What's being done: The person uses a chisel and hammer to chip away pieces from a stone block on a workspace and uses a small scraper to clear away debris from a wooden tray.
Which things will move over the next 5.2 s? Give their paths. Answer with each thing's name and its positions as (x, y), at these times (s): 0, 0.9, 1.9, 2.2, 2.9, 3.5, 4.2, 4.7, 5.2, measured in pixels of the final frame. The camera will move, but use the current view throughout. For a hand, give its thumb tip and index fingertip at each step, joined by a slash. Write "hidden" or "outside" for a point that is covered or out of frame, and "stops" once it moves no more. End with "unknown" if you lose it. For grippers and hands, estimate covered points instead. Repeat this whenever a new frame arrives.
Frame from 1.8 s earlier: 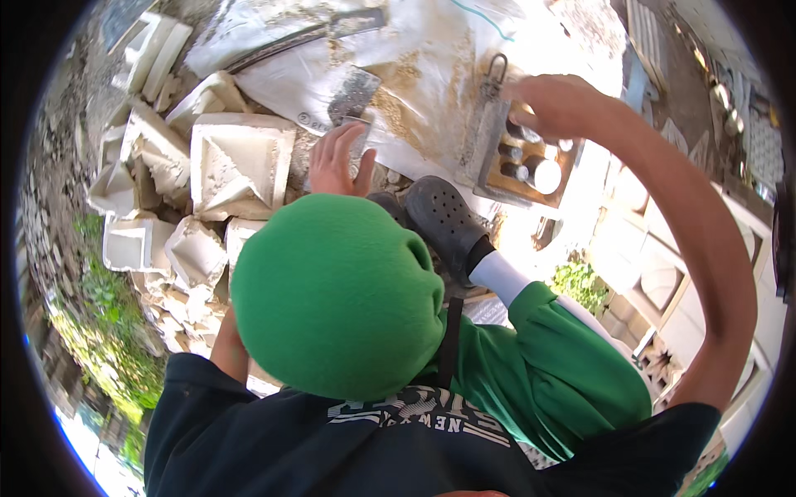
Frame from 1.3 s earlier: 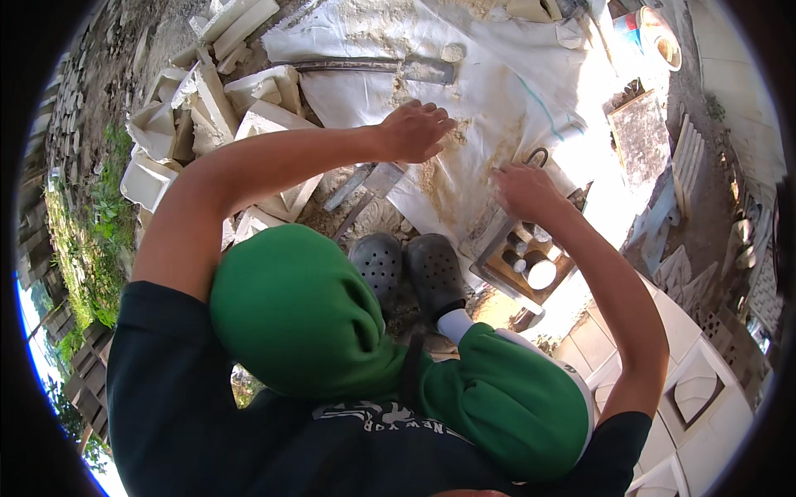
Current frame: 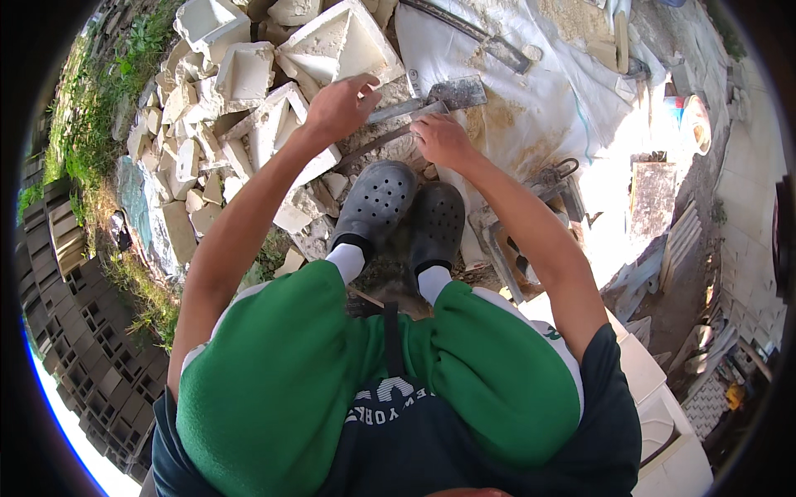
wide-bladed scraper with dark handle: (413, 124) (414, 120) (407, 114) (414, 105) (472, 111) (581, 122) (571, 137) stops
narrow flat metal bar: (396, 111) (390, 112) (578, 107) (566, 128) (559, 126) stops
small pale stone lump: (532, 53) (532, 53) (532, 53) (532, 53) (532, 53) (532, 53) (530, 53) (543, 68) (499, 82)
left hand: (377, 96)/(372, 82) (377, 153)/(372, 139) (384, 135)/(375, 132) (394, 129)/(380, 130) (447, 161)/(444, 130) (357, 159)/(352, 160) (307, 168)/(300, 172) (337, 155)/(330, 155) (433, 126)/(420, 143)
right hand: (419, 139)/(416, 132) (406, 112)/(404, 105) (577, 123)/(586, 107) (566, 141)/(572, 130) (464, 106)/(453, 113) (580, 134)/(589, 152) (543, 65)/(535, 50) (543, 70)/(554, 67) (486, 84)/(488, 80)

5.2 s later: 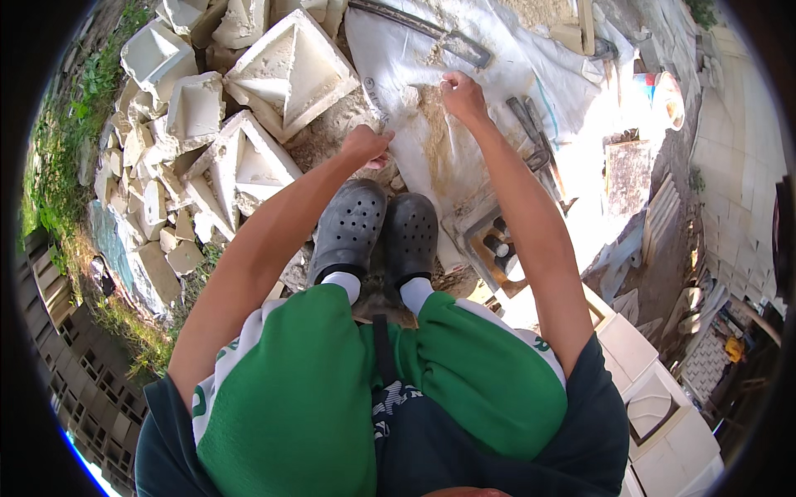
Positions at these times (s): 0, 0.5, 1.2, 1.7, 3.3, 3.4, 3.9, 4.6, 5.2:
long-handled metal tamping hammer: (420, 26) (417, 25) (414, 29) (512, 10) (570, 99) (543, 91) (557, 136) (535, 144) (514, 118)
small pale stone lump: (458, 78) (410, 103) (406, 97) hidden (409, 125) (409, 125) (416, 130) stops
left hand: (394, 133)/(382, 152) (392, 150)/(381, 157) (412, 121)/(413, 96) (411, 132)/(419, 108) outside outside (416, 141)/(416, 123) (409, 146)/(414, 136) (406, 145)/(411, 134)
right hand: (445, 82)/(446, 78) (429, 33)/(429, 23) (416, 40)/(417, 30) (499, 36)/(506, 33) (568, 75)/(551, 98) (540, 66)/(531, 97) (546, 94)/(541, 127) (513, 108)/(516, 138) (502, 90)/(509, 120)

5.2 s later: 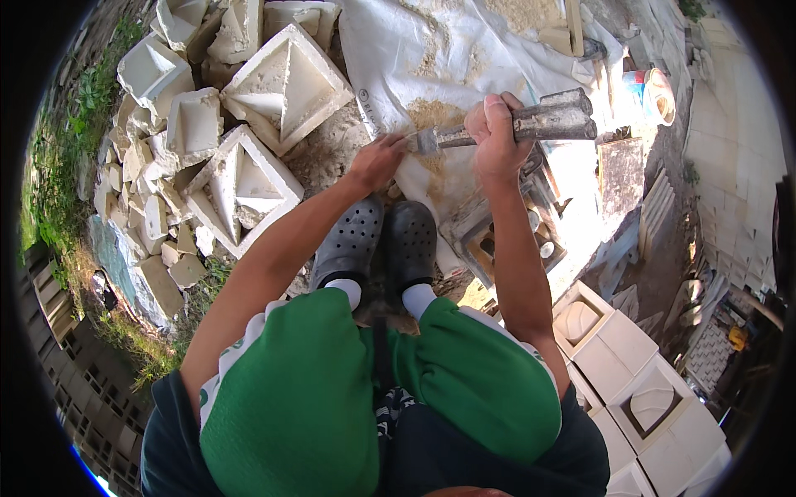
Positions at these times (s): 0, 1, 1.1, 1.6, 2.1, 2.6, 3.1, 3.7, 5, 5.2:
long-handled metal tamping hammer: (504, 128) (535, 127) (583, 147) (557, 123) (544, 140) (549, 142) (561, 147) (549, 134) (500, 134) (545, 155)
left hand: (402, 154)/(406, 143) (387, 163)/(383, 149) (386, 164)/(382, 150) (386, 166)/(383, 154) (383, 162)/(374, 149) (384, 164)/(374, 150) (383, 165)/(373, 151) (385, 162)/(375, 152) (386, 143)/(375, 128) (384, 145)/(365, 133)
right hand: (492, 100)/(500, 129) (506, 91)/(514, 125) (554, 95)/(559, 138) (531, 81)/(539, 119) (517, 103)/(528, 136) (519, 106)/(532, 139) (532, 105)/(542, 138) (513, 96)/(518, 127) (473, 116)/(483, 141) (497, 115)/(506, 146)

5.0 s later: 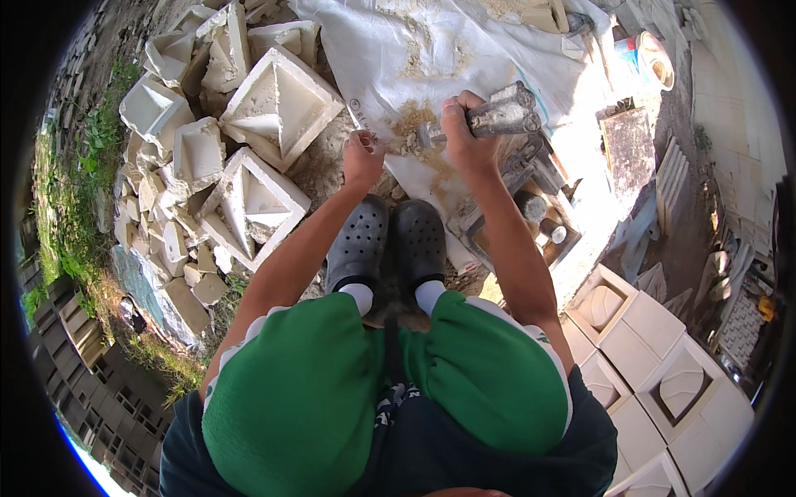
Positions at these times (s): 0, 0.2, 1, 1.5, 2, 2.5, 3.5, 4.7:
long-handled metal tamping hammer: (479, 121) (524, 133) (478, 116) (483, 120) (501, 123) (515, 137) (476, 138) (496, 150)
left hand: (384, 147)/(371, 134) (382, 150)/(364, 140) (384, 153)/(380, 157) (385, 154)/(380, 157) (384, 156)/(379, 161) (394, 160)/(383, 168) stops
right hand: (449, 107)/(463, 130) (467, 101)/(482, 131) (449, 96)/(461, 121) (444, 100)/(460, 126) (457, 97)/(469, 126) (469, 108)/(479, 137) (449, 116)/(459, 142) (459, 123)/(473, 148)

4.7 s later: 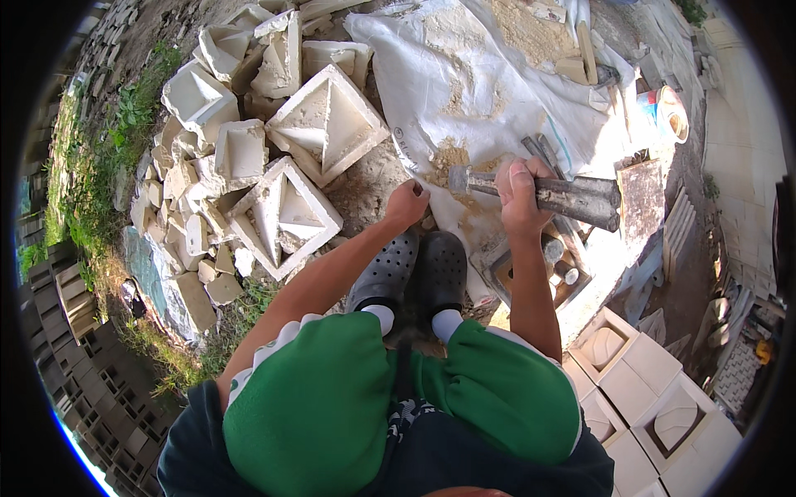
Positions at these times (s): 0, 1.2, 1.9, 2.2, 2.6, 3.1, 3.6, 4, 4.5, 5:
long-handled metal tamping hammer: (532, 191) (547, 195) (523, 189) (511, 185) (525, 188) (534, 191) (545, 210) (537, 205) (505, 196) (510, 186)
right hand: (504, 164)/(512, 187) (528, 164)/(536, 187) (510, 172)/(521, 195) (496, 164)/(505, 184) (513, 168)/(521, 188) (525, 171)/(534, 193) (526, 184)/(532, 206) (514, 182)/(521, 202) (489, 178)/(495, 195) (489, 170)/(499, 188)

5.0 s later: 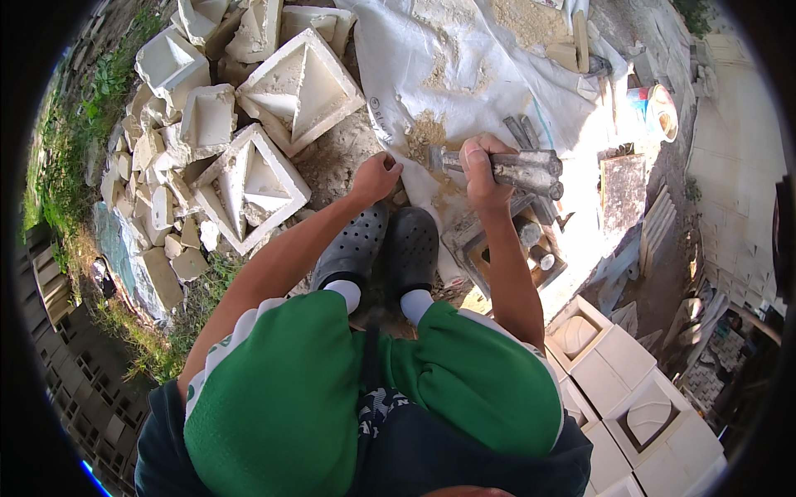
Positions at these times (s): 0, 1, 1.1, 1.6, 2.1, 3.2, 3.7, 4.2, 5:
long-handled metal tamping hammer: (491, 166) (499, 163) (484, 156) (465, 142) (518, 156) (516, 173) (506, 168) (503, 156) (500, 159)
right hand: (470, 148)/(479, 167) (478, 141)/(481, 162) (459, 140)/(462, 158) (451, 129)/(453, 152) (502, 121)/(497, 145) (502, 142)/(508, 168) (483, 138)/(482, 161) (494, 132)/(499, 154) (489, 135)/(498, 155)

